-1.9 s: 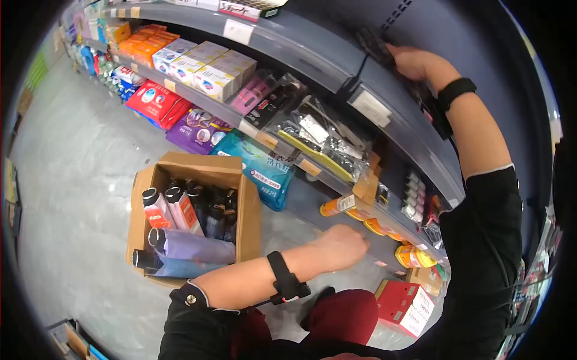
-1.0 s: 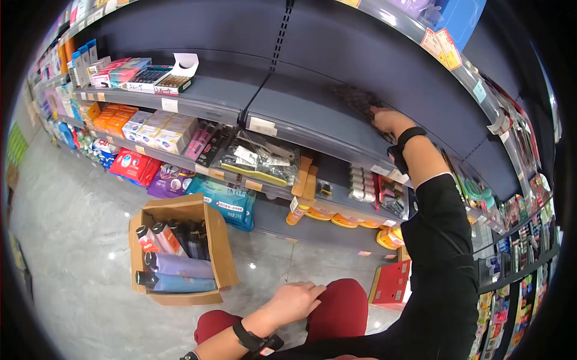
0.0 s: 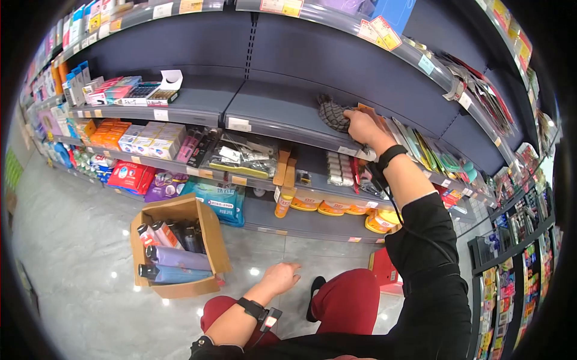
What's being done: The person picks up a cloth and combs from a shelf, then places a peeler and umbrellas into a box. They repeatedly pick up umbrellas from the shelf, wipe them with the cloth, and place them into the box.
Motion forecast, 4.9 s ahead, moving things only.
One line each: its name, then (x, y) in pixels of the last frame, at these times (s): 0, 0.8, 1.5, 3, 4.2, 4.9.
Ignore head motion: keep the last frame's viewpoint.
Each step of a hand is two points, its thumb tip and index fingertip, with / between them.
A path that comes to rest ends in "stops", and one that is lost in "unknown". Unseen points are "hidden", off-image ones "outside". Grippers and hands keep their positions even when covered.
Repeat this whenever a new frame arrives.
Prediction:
grey checked cloth: (335, 115) (419, 246) (408, 237) hidden (338, 237) hidden
left hand: (299, 277)/(299, 266) (284, 287)/(283, 276) (317, 225)/(317, 214) outside outside (195, 268)/(194, 267)
right hand: (354, 125)/(344, 115) (417, 252)/(421, 243) (407, 242)/(408, 234) (354, 249)/(352, 240) (270, 246)/(259, 244) (342, 194)/(339, 184)

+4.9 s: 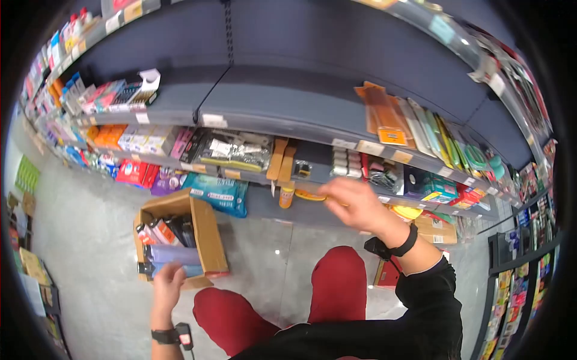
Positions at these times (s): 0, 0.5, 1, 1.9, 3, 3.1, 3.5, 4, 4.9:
bunch of brown combs in orange packets: (383, 113) (378, 107) (367, 102) (369, 82) (369, 101) (371, 96) (337, 77) (333, 90) (297, 68)
left hand: (180, 270)/(181, 267) (323, 243)/(322, 232) (317, 254)/(314, 244) (285, 224)/(286, 217) (293, 246)/(291, 233) (293, 246)/(291, 233) (294, 247)/(292, 233) (291, 249)/(288, 236) (289, 227)/(285, 210)
right hand: (329, 203)/(324, 190) (383, 124)/(396, 123) (364, 115)/(384, 105) (370, 86)/(368, 90) (368, 112)/(376, 113) (371, 110)/(376, 109) (329, 88)/(332, 90) (328, 99)/(337, 98) (300, 96)/(308, 79)

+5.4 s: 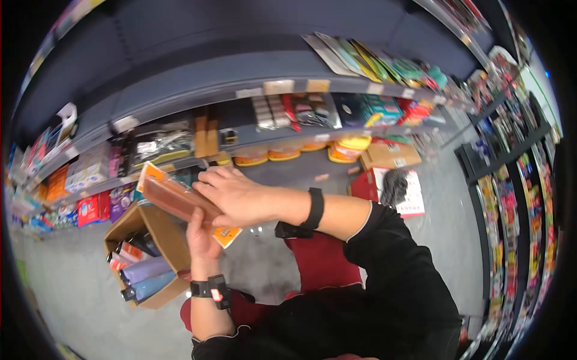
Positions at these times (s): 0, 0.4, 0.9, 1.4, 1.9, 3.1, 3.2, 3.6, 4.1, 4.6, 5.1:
grey checked cloth: (394, 187) (390, 188) (361, 170) (192, 75) (288, 48) (286, 56) (271, 66) (301, 167) (342, 150) (339, 138) (316, 107)
bunch of brown combs in orange packets: (185, 202) (187, 199) (187, 199) (168, 197) (170, 190) (170, 194) (171, 193) (175, 199) (236, 187) (236, 122) (235, 135)
left hand: (196, 209)/(205, 190) (192, 202)/(200, 188) (198, 201)/(202, 190) (182, 198)/(185, 186) (185, 193)/(189, 180) (190, 202)/(189, 188) (190, 199)/(189, 185) (193, 204)/(193, 192) (202, 196)/(204, 175) (203, 130)/(207, 110) (204, 142)/(209, 119)
right hand: (216, 218)/(197, 183) (392, 170)/(396, 170) (368, 173)/(358, 159) (208, 76)/(200, 62) (296, 51)/(296, 40) (291, 60)/(285, 45) (277, 61)/(264, 54) (314, 162)/(296, 160) (356, 145)/(346, 129) (358, 137)/(347, 121) (348, 109)/(336, 88)

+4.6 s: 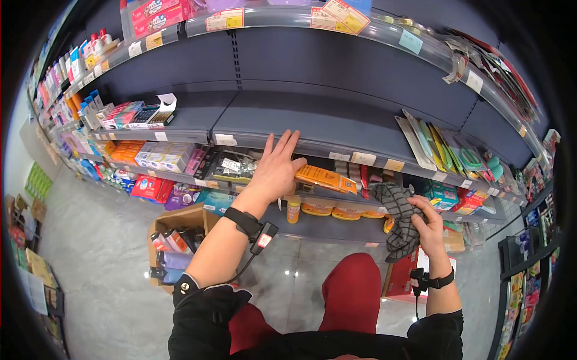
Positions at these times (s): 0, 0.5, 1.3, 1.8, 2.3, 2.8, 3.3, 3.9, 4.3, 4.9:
grey checked cloth: (399, 216) (393, 189) (276, 134) (278, 133) (349, 145) (422, 279) stops
bunch of brown combs in orange packets: (323, 178) (318, 188) (319, 200) (323, 198) (322, 195) (322, 199) (324, 196) (320, 201) stops
clear plastic shelf price rail: (338, 153) (338, 154) (317, 156) (316, 151) (325, 153) (354, 157) (348, 154) stops
left hand: (294, 175)/(303, 160) (291, 184)/(301, 167) (291, 191)/(299, 182) (294, 190)/(301, 180) (296, 185)/(299, 179) (293, 197)/(302, 182) (296, 198)/(303, 184) (292, 196)/(299, 186) stops
right hand: (414, 219)/(409, 203) (412, 194)/(408, 175) (297, 148)/(281, 146) (306, 143)/(290, 146) (374, 174)/(357, 157) (430, 254)/(435, 241) (376, 166)/(368, 152) (366, 169)/(365, 163) (364, 168)/(364, 162) (310, 162)/(309, 155)

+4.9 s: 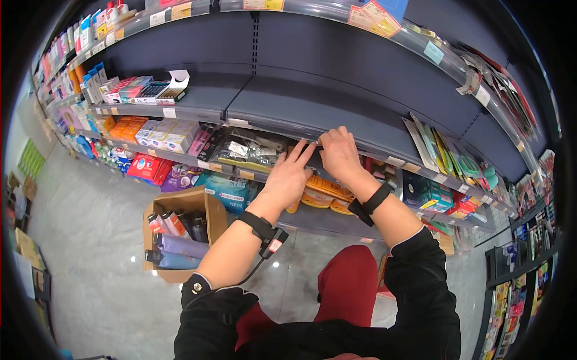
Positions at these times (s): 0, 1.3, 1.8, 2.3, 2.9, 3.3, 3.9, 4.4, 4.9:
bunch of brown combs in orange packets: (328, 188) (305, 222) (283, 208) (289, 223) (271, 219) (275, 215) (254, 215) (254, 214) (285, 218)
clear plastic shelf price rail: (358, 148) (376, 152) (366, 147) stops
left hand: (301, 180)/(307, 174) (290, 237)/(289, 223) (298, 229)/(299, 222) (291, 233)/(295, 221) (283, 223)/(284, 215) (278, 219)/(279, 214) (267, 214)/(270, 210) (261, 215)/(262, 208) (282, 225)/(291, 224)
right hand: (324, 151)/(324, 144) (343, 160)/(342, 145) (289, 247)/(290, 235) (303, 256)/(293, 253) (311, 222)/(312, 218) (290, 237)/(292, 227) (307, 220)/(309, 208) (310, 221)/(310, 198) (310, 236)/(307, 227)

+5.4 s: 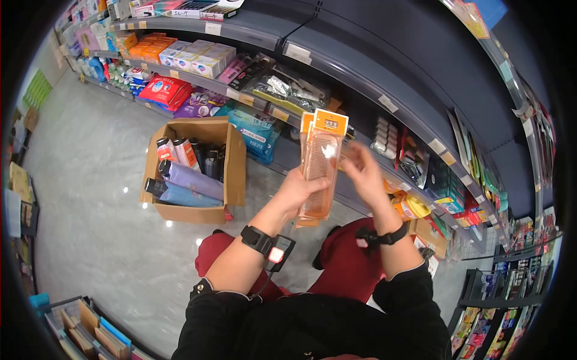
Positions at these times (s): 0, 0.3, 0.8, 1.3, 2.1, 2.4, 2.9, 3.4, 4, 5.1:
bunch of brown combs in orange packets: (320, 166) (324, 170) (305, 166) (323, 168) (318, 170) (343, 167) (341, 155) (350, 154) (432, 97) (436, 102)
peeler on white backing card: (457, 138) (457, 138) (457, 138) (457, 138) (457, 138) (457, 138) (457, 138) (457, 138) (457, 138) (485, 143)
left hand: (329, 180)/(329, 169) (324, 176)/(324, 169) (307, 162)/(315, 161) (300, 154)/(309, 156) (305, 165)/(308, 170) (314, 170)/(308, 165) (332, 202)/(333, 191) (343, 211)/(346, 197) (331, 207)/(328, 188) (330, 214)/(330, 196)
right hand: (339, 163)/(346, 147) (336, 168)/(333, 166) (363, 162)/(355, 158) (329, 171)/(332, 160) (311, 180)/(317, 160) (334, 170)/(341, 156) (333, 177)/(338, 159) (343, 190)/(344, 174) (429, 101)/(427, 103) (490, 163)/(498, 151)

